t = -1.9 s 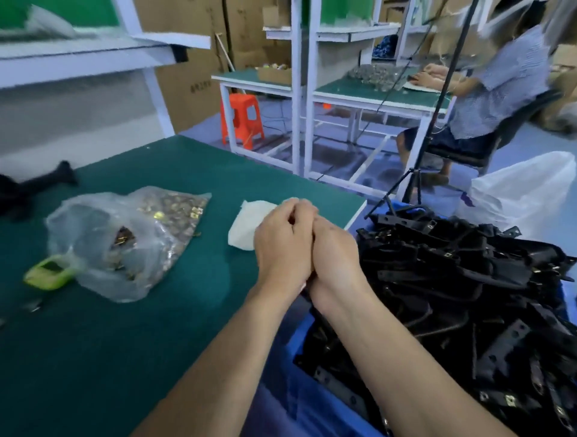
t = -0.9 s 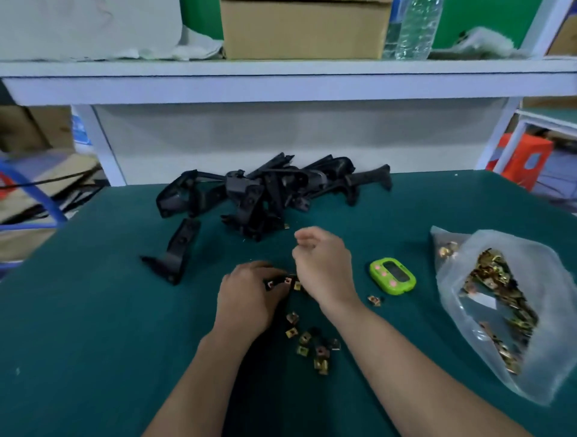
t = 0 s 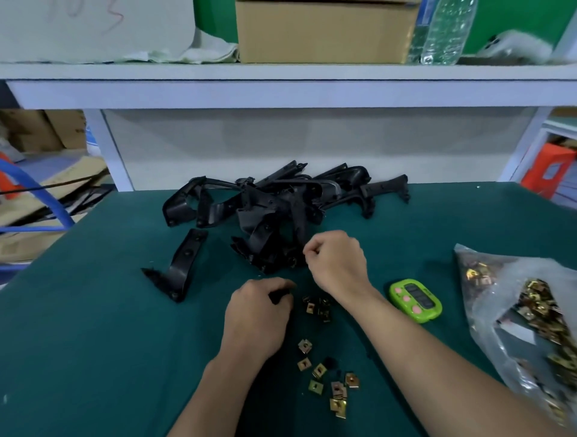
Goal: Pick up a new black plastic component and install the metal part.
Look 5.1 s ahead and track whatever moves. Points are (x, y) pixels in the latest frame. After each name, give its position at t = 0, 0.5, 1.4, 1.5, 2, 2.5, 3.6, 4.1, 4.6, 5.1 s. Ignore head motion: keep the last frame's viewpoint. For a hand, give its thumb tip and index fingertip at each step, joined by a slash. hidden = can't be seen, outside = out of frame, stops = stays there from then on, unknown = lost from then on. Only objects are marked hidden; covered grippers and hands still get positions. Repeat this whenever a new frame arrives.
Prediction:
black plastic bracket: (307, 187) (313, 188) (331, 196) (333, 201) (332, 292) (402, 293) (395, 301) (386, 305) (374, 313) (369, 317)
brass clip nut: hidden hidden hidden hidden hidden hidden (316, 309) (322, 292) (335, 312) (336, 310)
left hand: (288, 292)/(297, 280) (285, 291)/(291, 284) (292, 292)/(287, 270) (294, 290)/(288, 267) (310, 286)/(279, 322) (315, 315)/(325, 297) (310, 299)/(326, 284) (309, 289)/(324, 291) (329, 316)/(340, 303) (331, 311)/(338, 306)
right hand: (315, 250)/(305, 257) (328, 226)/(328, 204) (384, 235)/(377, 233) (388, 243)/(381, 241) (381, 308)/(383, 310) (398, 321)/(402, 305) (391, 322)/(400, 330) (394, 328)/(398, 327) (411, 335)/(404, 326) (423, 339)/(402, 326)

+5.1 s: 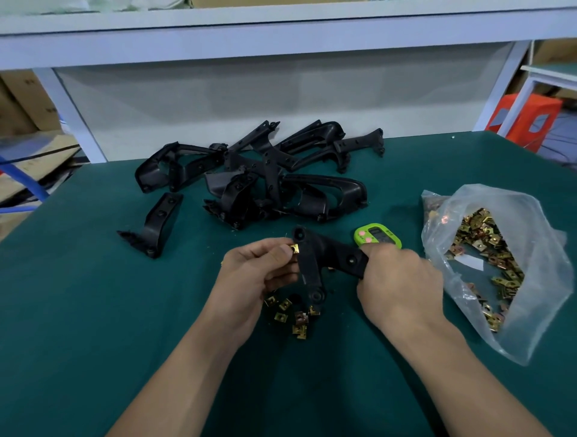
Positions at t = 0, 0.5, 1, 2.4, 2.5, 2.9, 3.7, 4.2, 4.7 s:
black plastic bracket: (328, 254) (320, 256) (312, 254) (335, 240) (336, 239) (333, 241) (334, 244) (330, 239) (319, 250)
brass clip nut: (295, 249) (294, 253) (280, 250) (310, 227) (311, 226) (308, 228) (307, 229) (303, 226) (287, 238)
brass clip nut: hidden hidden hidden (281, 243) (288, 248) (299, 259) (303, 259) (300, 255) (288, 269)
left hand: (290, 248)/(298, 246) (290, 253)/(299, 247) (289, 246)/(282, 282) (271, 235)/(288, 247) (278, 234)/(294, 254) (295, 244)/(299, 270) (296, 247)/(290, 286) (317, 255)/(306, 265) (308, 258)/(292, 222)
right hand: (381, 272)/(363, 263) (376, 273)/(361, 267) (324, 274)/(331, 243) (341, 261)/(357, 260) (340, 261)/(356, 259) (334, 262)/(350, 264) (331, 263)/(349, 263) (331, 259)/(349, 258) (330, 270)/(342, 268)

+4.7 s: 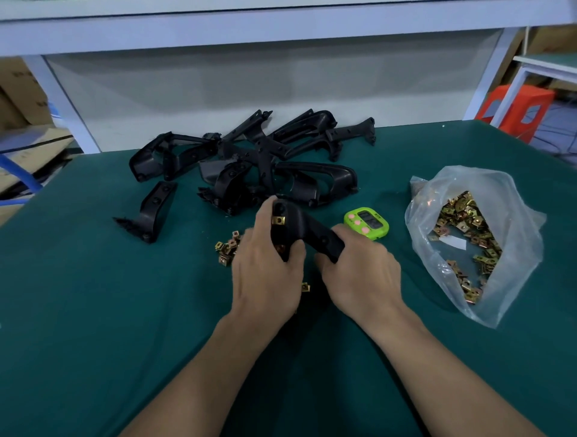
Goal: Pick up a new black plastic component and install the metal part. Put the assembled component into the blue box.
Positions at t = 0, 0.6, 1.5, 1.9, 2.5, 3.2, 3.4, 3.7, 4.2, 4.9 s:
black plastic bracket: (308, 230) (443, 246) hidden hidden hidden hidden hidden hidden hidden hidden
black plastic bracket: (300, 187) (300, 187) (300, 187) (300, 187) (300, 187) (300, 187) (294, 185) (298, 202) (283, 186) (328, 220)
brass clip nut: (279, 220) (412, 192) hidden hidden hidden hidden hidden hidden hidden hidden
brass clip nut: (279, 249) (545, 382) hidden hidden hidden hidden hidden hidden hidden hidden
left hand: (298, 238)/(282, 204) (415, 212)/(425, 219) outside outside outside (265, 257)/(263, 244) (263, 248)/(261, 241) (254, 247)/(258, 241) (275, 245)/(268, 206) (257, 224)/(265, 233)
right hand: (320, 250)/(331, 248) (419, 294)/(433, 280) unknown

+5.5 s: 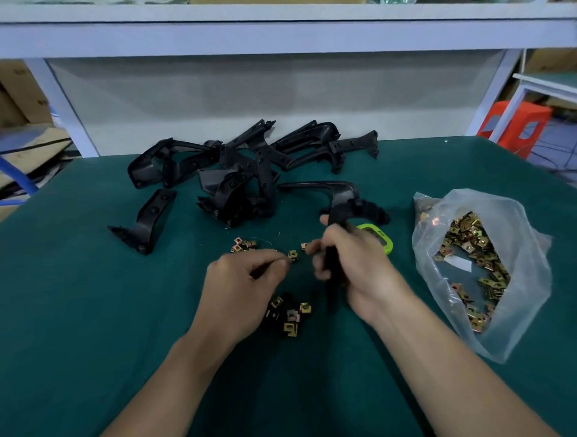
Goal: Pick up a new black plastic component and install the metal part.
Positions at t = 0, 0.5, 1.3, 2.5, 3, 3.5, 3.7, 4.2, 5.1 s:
black plastic bracket: (341, 225) (333, 239) (317, 251) (302, 260) (302, 261) (303, 259) (303, 261) (296, 263) (301, 249)
brass clip nut: hidden hidden (254, 283) (280, 255) (279, 257) (277, 255) (278, 256) (279, 257) (285, 239)
left hand: (283, 261)/(291, 265) (282, 300)/(286, 295) (272, 290)/(278, 286) (271, 249)/(282, 265) (268, 252)/(280, 268) (267, 250)/(280, 267) (268, 251)/(279, 266) (273, 250)/(287, 260) (263, 251)/(273, 264)
right hand: (320, 240)/(317, 221) (327, 259)/(335, 254) (315, 264)/(322, 262) (319, 271)/(325, 265) (325, 269)/(326, 264) (329, 271)/(325, 266) (336, 271)/(330, 268) (325, 274)/(322, 271) (308, 262)/(318, 253)

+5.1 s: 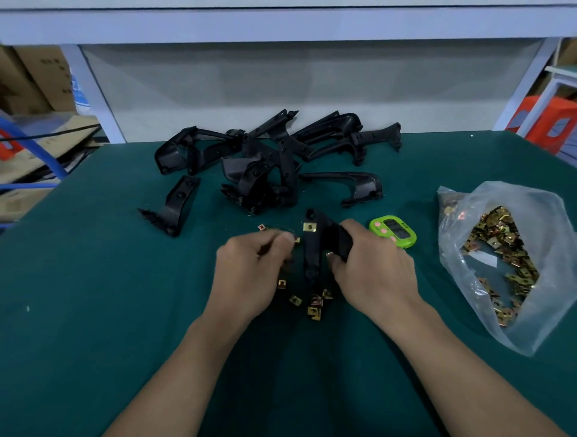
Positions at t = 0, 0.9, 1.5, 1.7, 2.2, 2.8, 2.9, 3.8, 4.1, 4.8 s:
black plastic bracket: (325, 237) (339, 232) (335, 234) (335, 233) (335, 233) (322, 242) stops
brass clip nut: (309, 227) (325, 218) (322, 220) (322, 221) (321, 220) (306, 231) (307, 228) (305, 234) (305, 232) (306, 227)
brass clip nut: hidden (294, 249) (278, 244) (280, 250) (300, 252) (299, 258) (299, 255) (301, 259) (301, 260) hidden
left hand: (289, 237)/(300, 249) (289, 245)/(298, 250) (291, 255)/(297, 244) (290, 259)/(296, 243) (293, 248)/(308, 258) (290, 231)/(298, 272) (292, 230)/(300, 271) (305, 243)/(295, 287) (327, 258)/(299, 281) (312, 250)/(298, 275)
right hand: (331, 250)/(342, 241) (342, 249)/(354, 243) (339, 250)/(351, 243) (339, 251)/(351, 243) (337, 249)/(351, 242) (325, 258)/(338, 247) (322, 259)/(334, 247) (320, 259)/(334, 250) (329, 258)/(341, 250) (323, 257)/(336, 254)

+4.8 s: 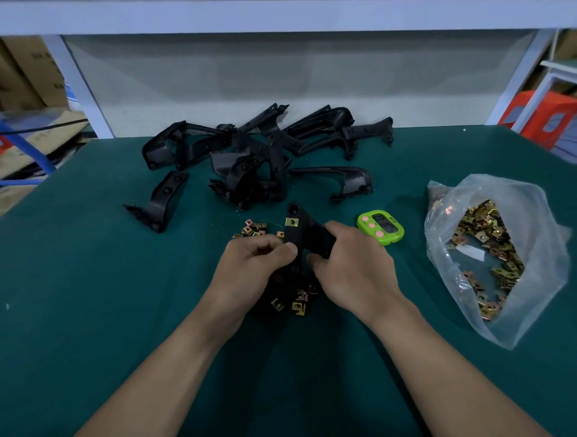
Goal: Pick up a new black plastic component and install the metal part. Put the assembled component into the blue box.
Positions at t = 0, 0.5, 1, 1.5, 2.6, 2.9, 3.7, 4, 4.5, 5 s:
black plastic bracket: (307, 234) (308, 227) (305, 228) (309, 226) outside hidden hidden hidden hidden hidden
black plastic bracket: (350, 176) (350, 176) (350, 176) (350, 176) (350, 176) (350, 176) (350, 176) (350, 176) (350, 176) (326, 169)
brass clip nut: (291, 222) (294, 216) (287, 218) (291, 214) outside hidden hidden hidden hidden hidden
brass clip nut: hidden hidden (284, 248) (286, 244) outside hidden hidden hidden hidden hidden
left hand: (297, 244)/(281, 270) (288, 237)/(290, 259) (299, 246)/(287, 278) (302, 239)/(289, 270) outside unknown
right hand: (309, 252)/(322, 249) (315, 245)/(331, 244) (307, 246)/(321, 242) (307, 244)/(322, 238) outside unknown

